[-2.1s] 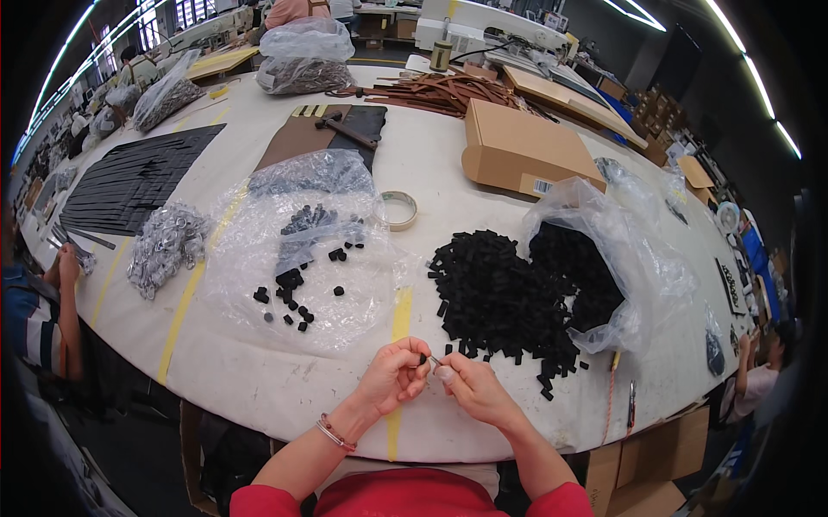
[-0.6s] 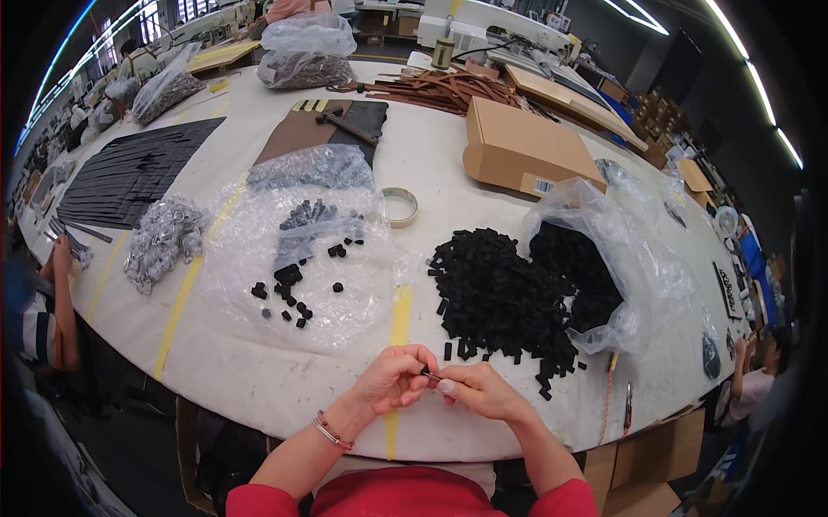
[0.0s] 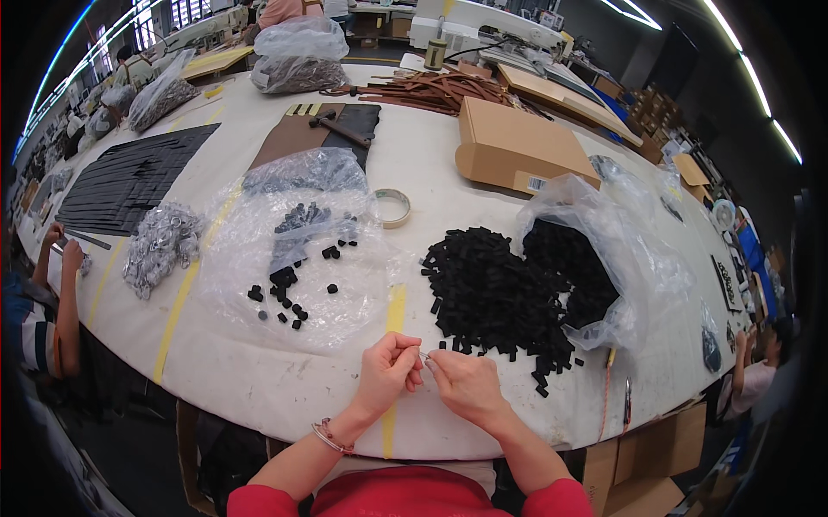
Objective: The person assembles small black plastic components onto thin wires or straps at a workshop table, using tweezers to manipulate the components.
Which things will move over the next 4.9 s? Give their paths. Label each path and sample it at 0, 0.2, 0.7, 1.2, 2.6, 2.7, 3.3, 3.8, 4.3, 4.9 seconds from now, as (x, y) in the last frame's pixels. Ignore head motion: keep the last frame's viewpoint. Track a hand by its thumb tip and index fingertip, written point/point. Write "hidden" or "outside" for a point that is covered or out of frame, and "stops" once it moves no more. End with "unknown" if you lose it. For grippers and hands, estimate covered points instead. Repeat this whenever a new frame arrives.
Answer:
metal tweezers: (427, 358) (426, 353) (429, 358) (454, 355) (450, 343) (449, 344) (443, 348) (443, 359) (445, 359) (419, 381)
small black loop piece: (442, 345) (442, 345) (442, 345) (442, 345) (423, 343) (423, 344) (427, 346) (428, 348) (430, 351) (420, 363)
left hand: (415, 352)/(421, 350) (414, 354)/(413, 349) (411, 344)/(420, 359) (344, 306)/(364, 311) (418, 349)/(422, 346) (417, 349)/(422, 347) (420, 353)/(423, 354) (422, 354)/(419, 356) (421, 351)/(422, 356) (415, 356)/(417, 361)
right hand: (432, 367)/(433, 364) (430, 360)/(430, 358) (434, 362)/(435, 353) (451, 360)/(461, 350) (428, 353)/(428, 350) (430, 355)/(430, 352) (433, 355)/(433, 352) (435, 361)/(437, 351) (436, 358)/(439, 352) (429, 373)/(432, 365)

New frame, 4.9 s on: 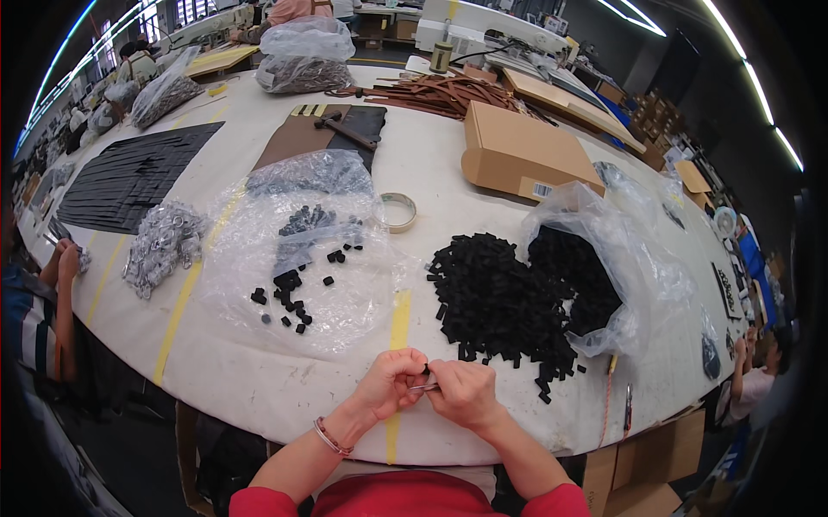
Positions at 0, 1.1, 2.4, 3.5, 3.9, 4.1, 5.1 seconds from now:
metal tweezers: (424, 386) (454, 349) (457, 362) (436, 362) (444, 365) (438, 366) (616, 469)
left hand: (421, 362)/(423, 367) (436, 376)/(435, 377) (422, 366)/(424, 359) (426, 361)/(430, 360) (422, 352)/(428, 367) (414, 349)/(420, 363) outside
right hand: (434, 379)/(437, 371) (446, 366)/(441, 366) (441, 370)/(446, 365) (443, 369)/(442, 369) (446, 366)/(450, 360) (440, 371)/(441, 365) (610, 474)/(615, 472)

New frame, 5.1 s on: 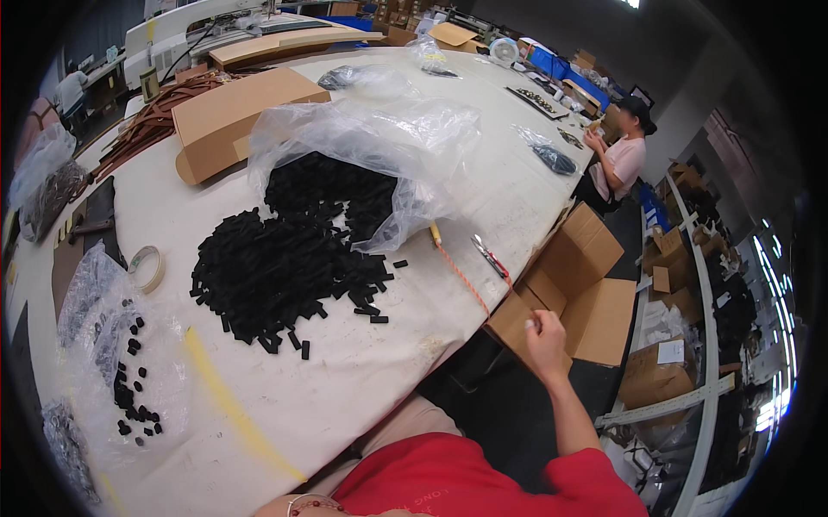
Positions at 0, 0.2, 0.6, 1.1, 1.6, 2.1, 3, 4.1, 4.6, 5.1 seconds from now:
metal tweezers: (532, 314) (541, 297) (539, 254) (542, 302) (543, 343) (530, 336) hidden (518, 319) (513, 312) (514, 291)
large open cardboard box: (569, 291) (569, 291) (571, 292) (589, 296) (593, 306) (589, 305) hidden (588, 308) stops
right hand: (531, 323)/(534, 317) (543, 305)/(550, 298) (534, 250)/(548, 252) (599, 309)/(602, 307) (552, 347)/(553, 342) (536, 341)/(541, 337) unknown

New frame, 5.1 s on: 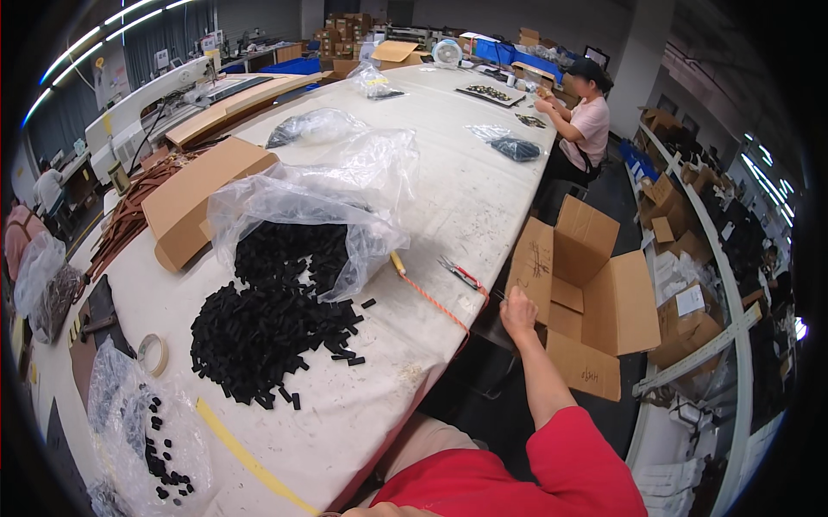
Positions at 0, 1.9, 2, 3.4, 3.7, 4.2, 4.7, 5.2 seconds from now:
metal tweezers: (499, 296) hidden hidden (538, 322) (537, 322) (578, 317) (609, 293) (372, 313)
large open cardboard box: (578, 295) (550, 298) stops
right hand: (506, 302)/(513, 298) (603, 312)/(606, 312) (590, 309)/(593, 307) (547, 329)/(555, 318) (547, 330)/(556, 318) (579, 320)/(587, 308) (611, 294)/(616, 284) (376, 315)/(368, 303)

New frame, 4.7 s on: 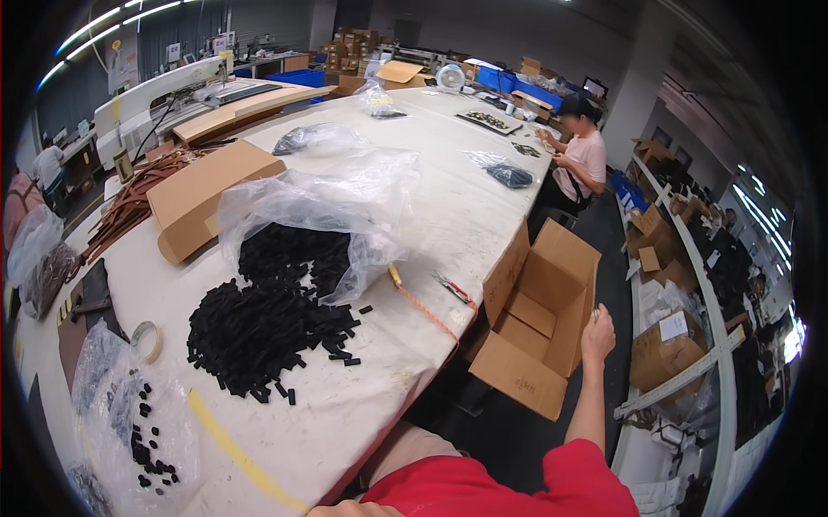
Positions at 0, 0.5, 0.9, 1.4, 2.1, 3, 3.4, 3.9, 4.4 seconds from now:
metal tweezers: (595, 314) (372, 317) (381, 304) (290, 372) (278, 386) (286, 407) (273, 371) (273, 383) (272, 379)
large open cardboard box: (537, 314) (521, 324) stops
small black loop piece: (366, 309) (366, 311) (366, 313) (240, 407) (233, 406) (235, 406) (243, 411) (247, 420) (240, 419)
left hand: outside (262, 412)/(273, 405) (257, 401)/(268, 397) (267, 401)/(267, 398) (260, 400)/(264, 403) (262, 400)/(266, 403) (273, 407)/(274, 408) (274, 415)/(274, 416) (268, 416)/(266, 418)
right hand: (596, 314)/(601, 306) (376, 320)/(369, 308) (385, 307)/(382, 300) (276, 399)/(275, 392) (269, 396)/(270, 396) (275, 399)/(272, 395) (266, 395)/(265, 395) (278, 405)/(276, 403) (273, 411)/(276, 404)

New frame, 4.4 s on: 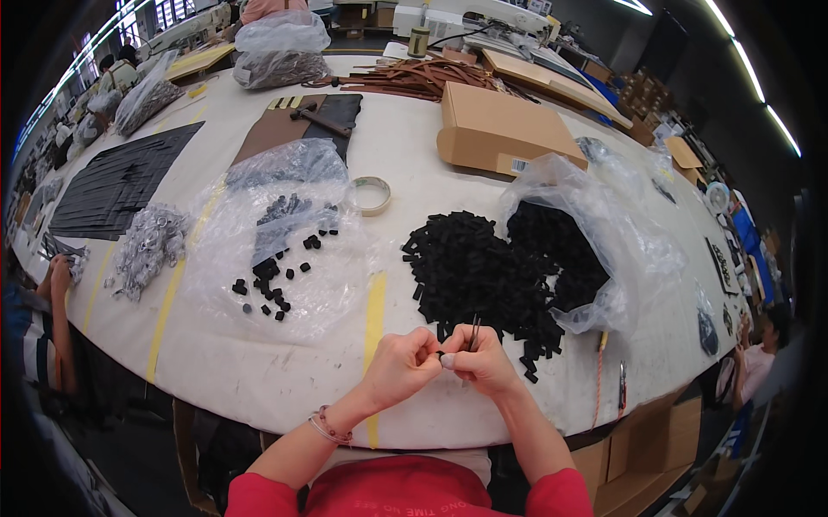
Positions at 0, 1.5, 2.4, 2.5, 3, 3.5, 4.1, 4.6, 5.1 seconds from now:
metal tweezers: (474, 336) (429, 351) (424, 336) (422, 333) (408, 340) (409, 297) (450, 323) (442, 341) (411, 369)
small black loop piece: (440, 355) (417, 343) (419, 332) (416, 329) (389, 336) hidden hidden hidden hidden
left hand: (433, 356)/(430, 356) (412, 343)/(423, 341) (417, 333)/(418, 331) (411, 332)/(411, 329) (377, 321)/(387, 340) (355, 307)/(372, 308) (404, 329)/(407, 322) (413, 337)/(414, 338) (407, 334)/(409, 342)
right hand: (446, 359)/(455, 356) (436, 355)/(431, 366) (430, 346)/(432, 343) (428, 339)/(430, 339) (411, 344)/(419, 333) (428, 292)/(428, 289) (422, 336)/(419, 329) (425, 342)/(428, 333) (422, 351)/(421, 347)

